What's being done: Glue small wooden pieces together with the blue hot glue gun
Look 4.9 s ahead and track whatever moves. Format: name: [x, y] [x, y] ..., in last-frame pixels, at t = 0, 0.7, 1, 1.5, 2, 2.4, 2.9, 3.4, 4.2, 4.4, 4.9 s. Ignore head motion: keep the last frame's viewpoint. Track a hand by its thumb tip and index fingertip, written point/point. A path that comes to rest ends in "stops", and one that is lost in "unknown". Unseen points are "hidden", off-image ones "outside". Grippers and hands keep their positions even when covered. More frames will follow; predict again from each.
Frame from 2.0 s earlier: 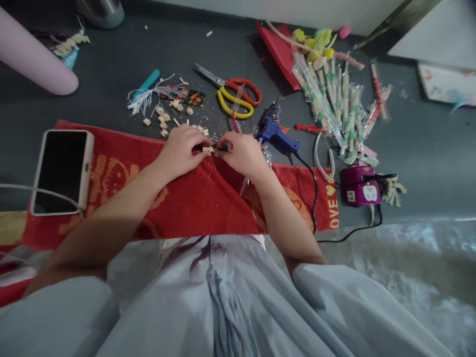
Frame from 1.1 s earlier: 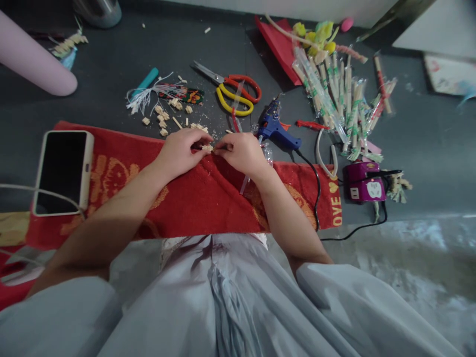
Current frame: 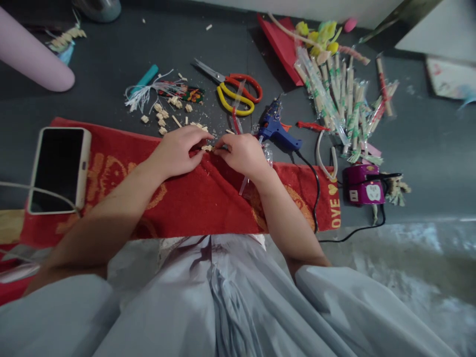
cluster of glued wooden pieces: [205, 148] [205, 148] [205, 148] [205, 148] [205, 148] [206, 147] [205, 147] [212, 149] [214, 153] stops
small wooden piece: [210, 148] [210, 148] [210, 148] [210, 148] [210, 148] [211, 147] [210, 147] [218, 149] [220, 154] stops
left hand: [202, 150]/[211, 139] [202, 150]/[211, 140] [202, 150]/[211, 141] [202, 151]/[211, 142] [203, 150]/[211, 141] [203, 151]/[211, 142] [205, 151]/[205, 145] [212, 151]/[212, 147] [215, 155]/[214, 154] stops
right hand: [218, 150]/[216, 149] [219, 151]/[216, 149] [219, 150]/[216, 149] [219, 150]/[216, 149] [218, 152]/[217, 148] [222, 149]/[219, 145] [227, 148]/[223, 144] [231, 148]/[225, 144] [230, 154]/[226, 152] stops

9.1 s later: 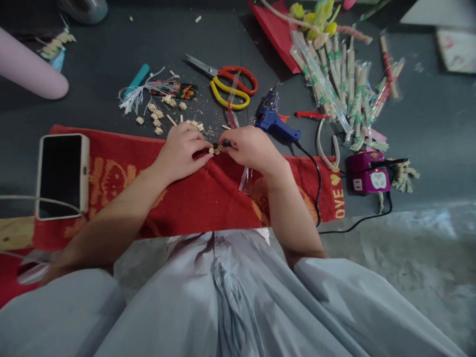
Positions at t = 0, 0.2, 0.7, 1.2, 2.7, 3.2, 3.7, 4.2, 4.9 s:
right hand: [227, 148]/[219, 146] [227, 147]/[219, 147] [227, 148]/[220, 147] [229, 149]/[223, 148] [230, 151]/[222, 147] [236, 162]/[222, 161] [235, 158]/[220, 153] [239, 150]/[232, 149] [229, 149]/[221, 148]

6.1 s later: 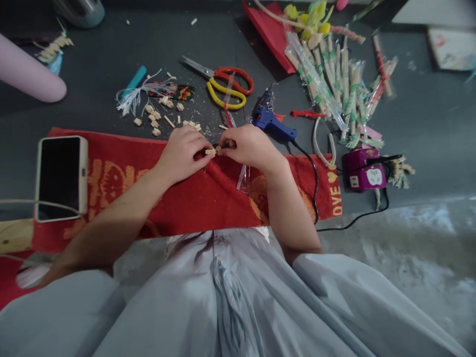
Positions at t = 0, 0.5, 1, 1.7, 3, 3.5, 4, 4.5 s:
right hand: [222, 150]/[221, 148] [226, 153]/[220, 152] [226, 152]/[218, 151] [226, 152]/[217, 152] [224, 151]/[218, 151] [223, 151]/[218, 151] [222, 151]/[218, 150] [232, 138]/[227, 137]

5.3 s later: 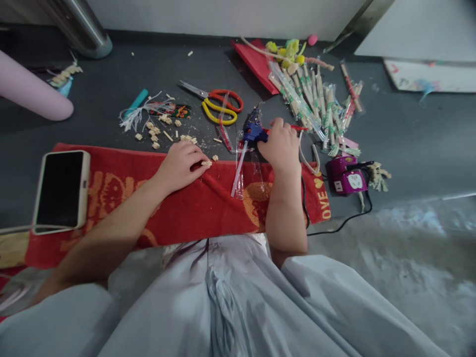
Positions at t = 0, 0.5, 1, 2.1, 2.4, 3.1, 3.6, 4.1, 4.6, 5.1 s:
blue hot glue gun: [254, 132] [259, 115] [269, 93] [223, 125] [223, 126] [224, 126] [227, 125] [226, 126] [256, 105] [257, 136]
cluster of glued wooden pieces: [207, 163] [204, 156] [193, 141] [187, 140] [187, 141] [187, 141] [188, 141] [188, 141] [190, 141] [203, 155]
left hand: [209, 164]/[208, 164] [206, 158]/[204, 157] [193, 142]/[193, 140] [186, 144]/[184, 137] [187, 143]/[186, 137] [186, 143]/[186, 137] [187, 144]/[186, 137] [187, 143]/[187, 137] [192, 144]/[188, 139] [204, 156]/[201, 155]
right hand: [261, 141]/[266, 127] [262, 128]/[265, 116] [259, 101]/[247, 114] [235, 133]/[236, 155] [234, 134]/[236, 155] [233, 134]/[238, 155] [236, 133]/[239, 153] [235, 133]/[238, 154] [249, 129]/[250, 130] [274, 146]/[267, 131]

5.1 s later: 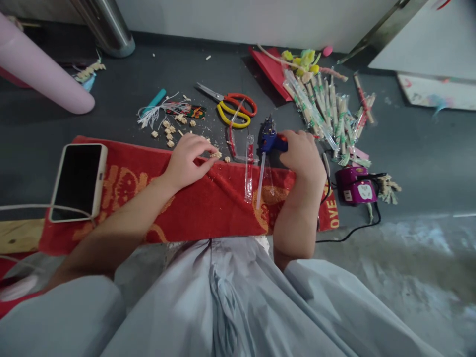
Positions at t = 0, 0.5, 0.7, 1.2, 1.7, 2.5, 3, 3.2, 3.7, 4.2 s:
cluster of glued wooden pieces: [216, 155] [215, 155] [215, 155] [215, 156] [216, 158] stops
left hand: [217, 156]/[215, 154] [214, 156]/[213, 154] [213, 157]/[213, 154] [215, 158]/[214, 156] [216, 160]/[216, 157] [217, 160]/[216, 160] [218, 164]/[216, 164] [217, 164]/[216, 165] [217, 166]/[217, 166] [217, 162]/[216, 162]
right hand: [286, 151]/[280, 136] [234, 162]/[231, 157] [230, 161]/[229, 158] [231, 158]/[225, 156] [227, 158]/[221, 156] [227, 161]/[221, 159] [230, 162]/[221, 165] [229, 162]/[222, 166] [230, 163]/[223, 168] [230, 160]/[222, 163]

